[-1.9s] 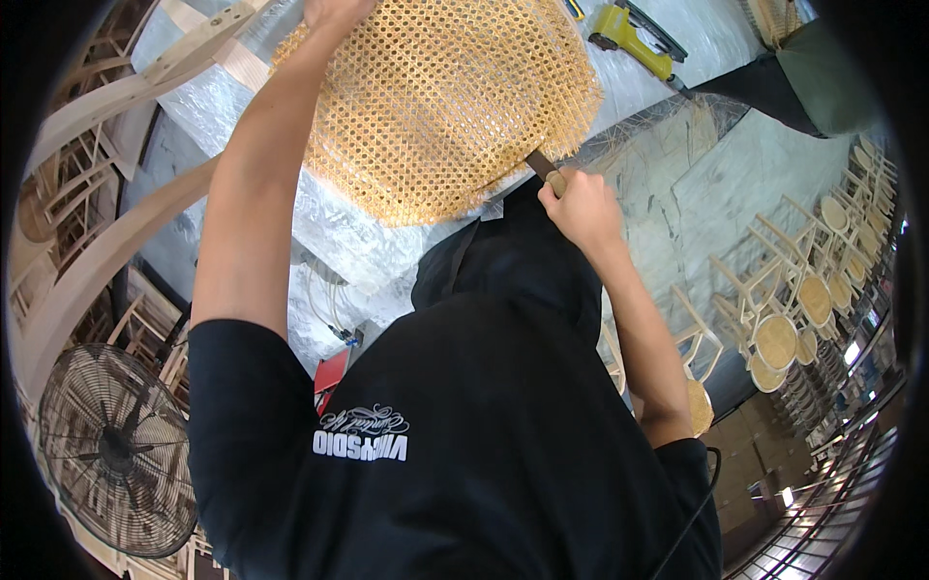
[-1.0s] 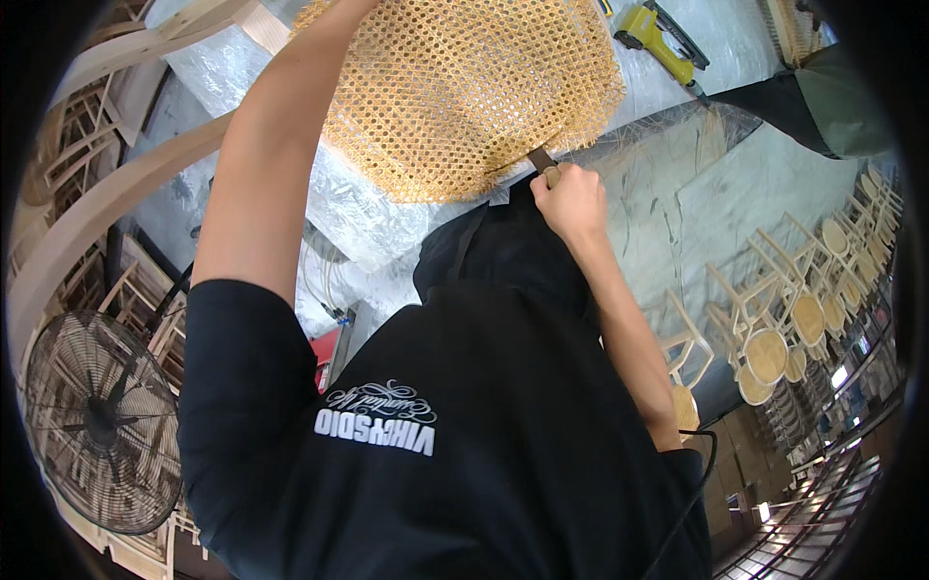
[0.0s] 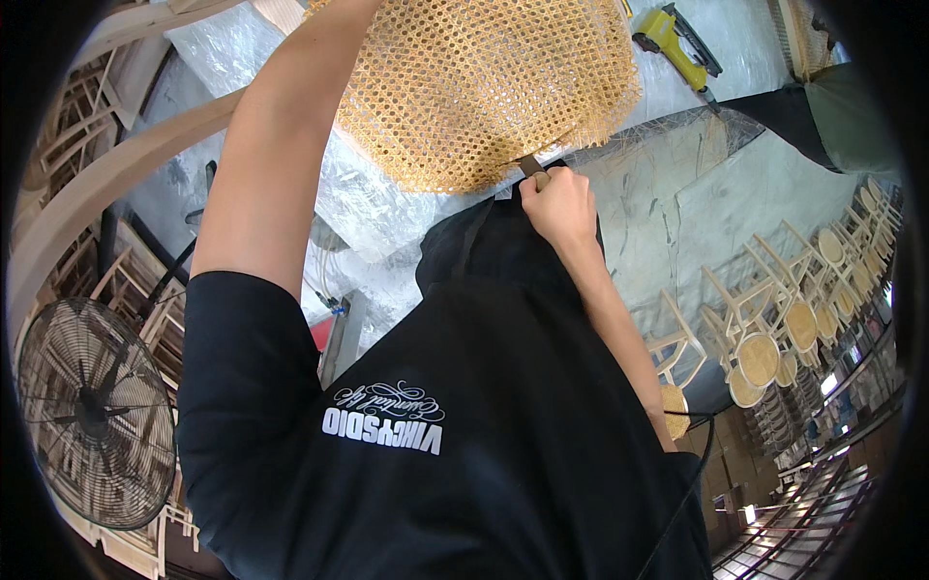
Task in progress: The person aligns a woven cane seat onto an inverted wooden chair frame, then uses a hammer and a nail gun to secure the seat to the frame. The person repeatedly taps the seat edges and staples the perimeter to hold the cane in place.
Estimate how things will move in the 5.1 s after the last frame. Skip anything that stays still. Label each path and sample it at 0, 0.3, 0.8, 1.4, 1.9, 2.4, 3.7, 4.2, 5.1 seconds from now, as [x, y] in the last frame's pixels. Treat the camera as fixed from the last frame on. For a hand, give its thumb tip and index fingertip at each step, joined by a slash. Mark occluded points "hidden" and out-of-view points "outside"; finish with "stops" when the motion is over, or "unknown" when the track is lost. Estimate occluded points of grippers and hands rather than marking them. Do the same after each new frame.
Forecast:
wooden-handled putty knife: [539, 178] [545, 187] [548, 181] [541, 189] [705, 16] outside stops
yellow pneumatic staple gun: [674, 45] [674, 45] [674, 45] [674, 45] [674, 45] [671, 40] [584, 168] [574, 172] [556, 189]
right hand: [531, 182]/[546, 191] [544, 189]/[550, 197] [549, 185]/[556, 199] [537, 189]/[551, 195] [689, 21]/[695, 15] [658, 62]/[666, 29] [579, 178]/[579, 143] [569, 183]/[571, 149] [545, 198]/[549, 170]

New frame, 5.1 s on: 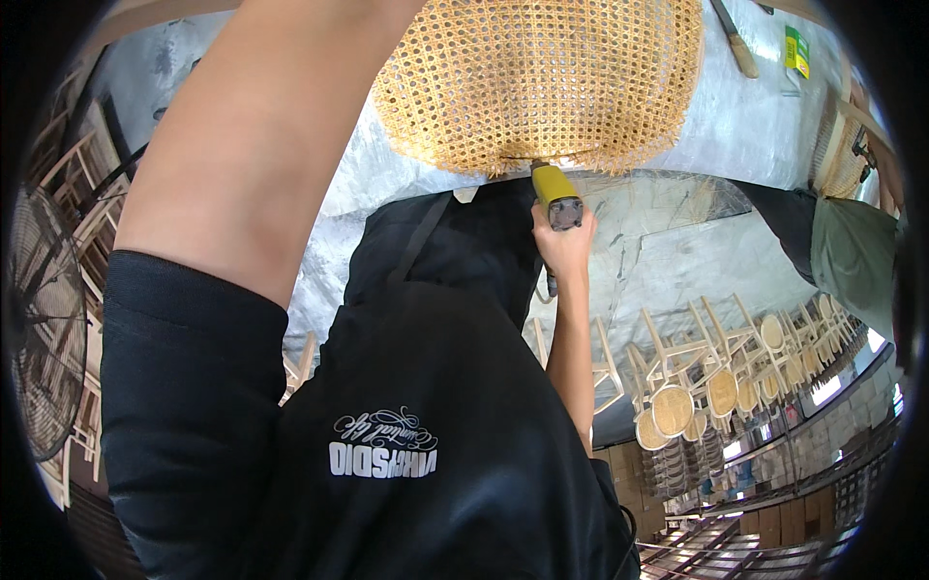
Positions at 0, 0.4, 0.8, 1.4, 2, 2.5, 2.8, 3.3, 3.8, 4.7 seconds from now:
yellow pneumatic staple gun: [557, 200] [544, 202] [555, 205] [540, 195] [538, 198] [553, 274] [549, 295] [610, 250] [719, 104] [720, 106]
woven cane sheet: [534, 51] [534, 49] [530, 48] [529, 52] [528, 56] [508, 43] [508, 36] [512, 38] [523, 51] [534, 35]
right hand: [537, 203]/[551, 176] [523, 205]/[533, 190] [528, 200]/[531, 195] [517, 199]/[527, 193] [511, 194]/[513, 192] [533, 265]/[536, 258] [534, 291]/[538, 285] [594, 255]/[621, 232] [700, 106]/[721, 75] [599, 241]/[605, 226]

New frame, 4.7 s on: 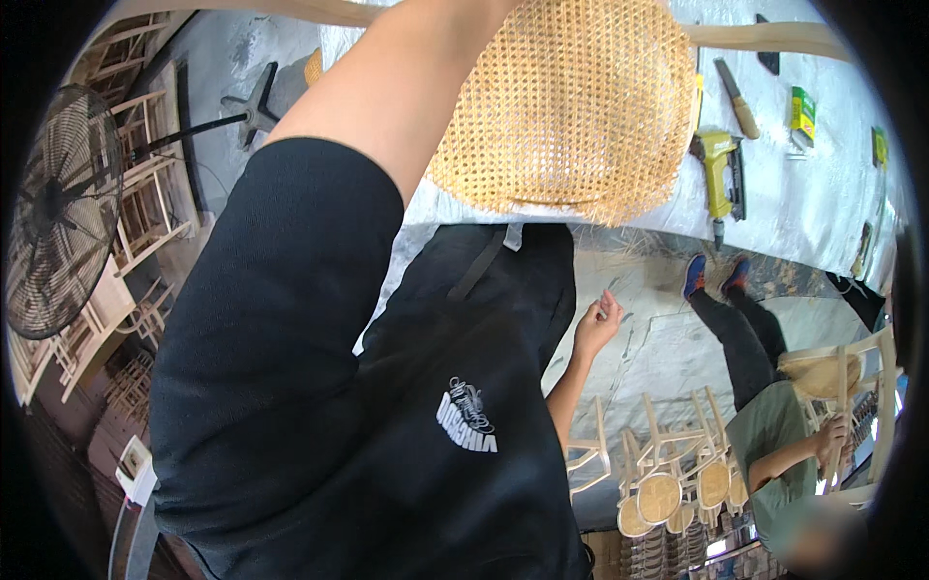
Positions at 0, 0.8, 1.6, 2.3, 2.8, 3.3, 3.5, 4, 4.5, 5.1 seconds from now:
right hand: [598, 300]/[605, 286] [618, 273]/[622, 258] [623, 275]/[625, 264] [682, 204]/[687, 193] [682, 65]/[687, 60] [673, 49]/[673, 51] [675, 48]/[675, 48] [675, 50]/[675, 51] [679, 49]/[679, 51] [722, 110]/[739, 106]

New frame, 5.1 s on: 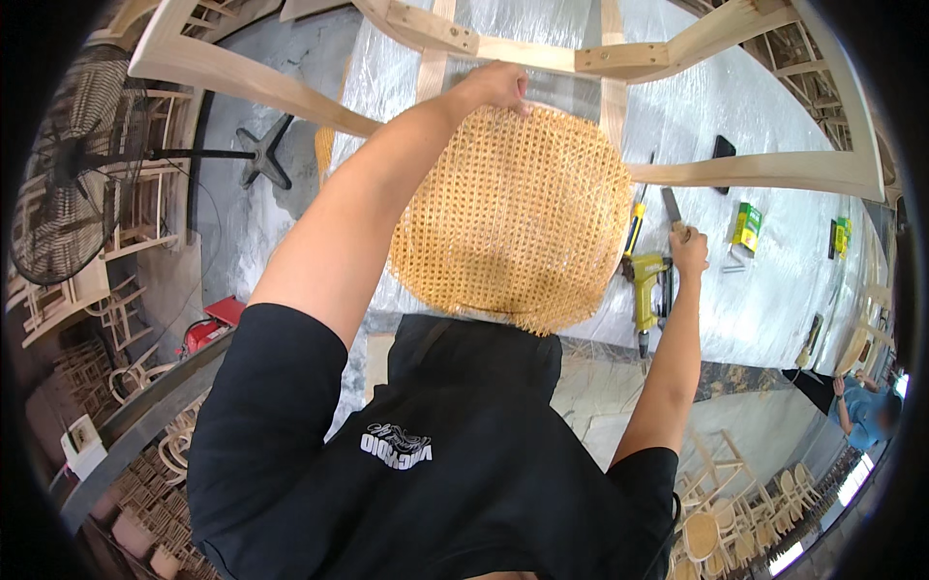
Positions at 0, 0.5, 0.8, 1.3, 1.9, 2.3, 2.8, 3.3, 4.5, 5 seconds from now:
wooden-handled putty knife: [678, 225] [656, 298] [577, 197] [544, 143] [537, 133] [543, 128] [541, 108] [535, 128] [527, 132] [516, 109]
left hand: [526, 114]/[515, 93] [533, 115]/[521, 98] [540, 111]/[529, 96] [542, 114]/[530, 101] [544, 115]/[538, 102] [532, 143]/[526, 114] [531, 143]/[529, 116] [531, 136]/[529, 116] [522, 133]/[501, 117] [520, 135]/[507, 115]
right hand: [669, 230]/[687, 225] [641, 297]/[646, 294] [567, 222]/[594, 200] [535, 169]/[560, 143] [533, 152]/[548, 152] [539, 144]/[553, 146] [539, 117]/[559, 115] [538, 146]/[551, 142] [527, 154]/[542, 134] [522, 114]/[538, 118]

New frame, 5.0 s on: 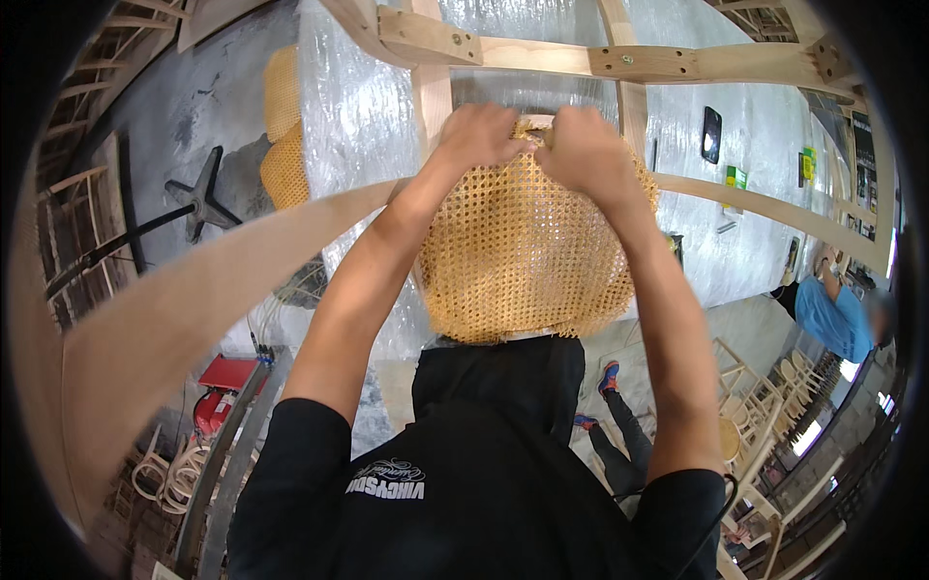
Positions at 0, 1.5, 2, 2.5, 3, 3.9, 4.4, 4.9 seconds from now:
wooden-handled putty knife: [549, 138] [577, 169] [574, 153] [619, 212] [611, 388] [683, 281] [680, 203] [687, 211]
yellow pneumatic staple gun: [675, 251] [675, 251] [675, 251] [675, 251] [675, 251] [675, 251] [675, 251] [669, 269]
left hand: [533, 150]/[508, 123] [537, 149]/[506, 124] [537, 152]/[504, 127] [526, 131]/[509, 108] [547, 168]/[542, 124] [519, 314]/[539, 274] [525, 309]/[537, 269] [528, 309]/[539, 267]
right hand: [548, 137]/[566, 141] [564, 187]/[582, 171] [573, 165]/[579, 163] [609, 227]/[624, 205] [600, 386]/[609, 379] [671, 283]/[678, 267] [669, 213]/[679, 199] [636, 252]/[653, 238]

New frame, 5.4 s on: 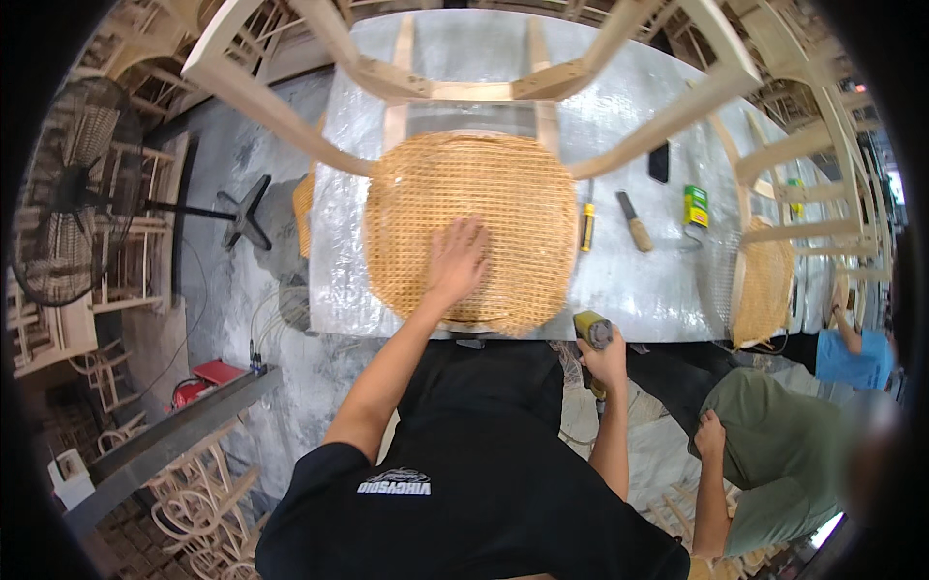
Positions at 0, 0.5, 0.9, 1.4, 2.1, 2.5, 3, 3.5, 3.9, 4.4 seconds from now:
yellow pneumatic staple gun: [594, 339] [520, 208] [488, 161] [485, 160] [477, 161] [466, 160] [460, 161] [460, 168] [560, 307] [625, 284]
left hand: [487, 259]/[483, 227] [427, 225]/[411, 198] [404, 208]/[392, 206] [404, 209]/[394, 206] [403, 206]/[393, 204] [405, 208]/[395, 205] [407, 205]/[397, 206] [404, 206]/[396, 206] [403, 202]/[395, 201] [405, 206]/[370, 187]
right hand: [579, 337]/[588, 327] [522, 202]/[528, 199] [498, 161]/[501, 161] [499, 161]/[499, 162] [489, 163]/[491, 162] [480, 164]/[479, 164] [473, 159]/[475, 159] [471, 163]/[472, 166] [558, 302]/[571, 300] [621, 289]/[636, 252]

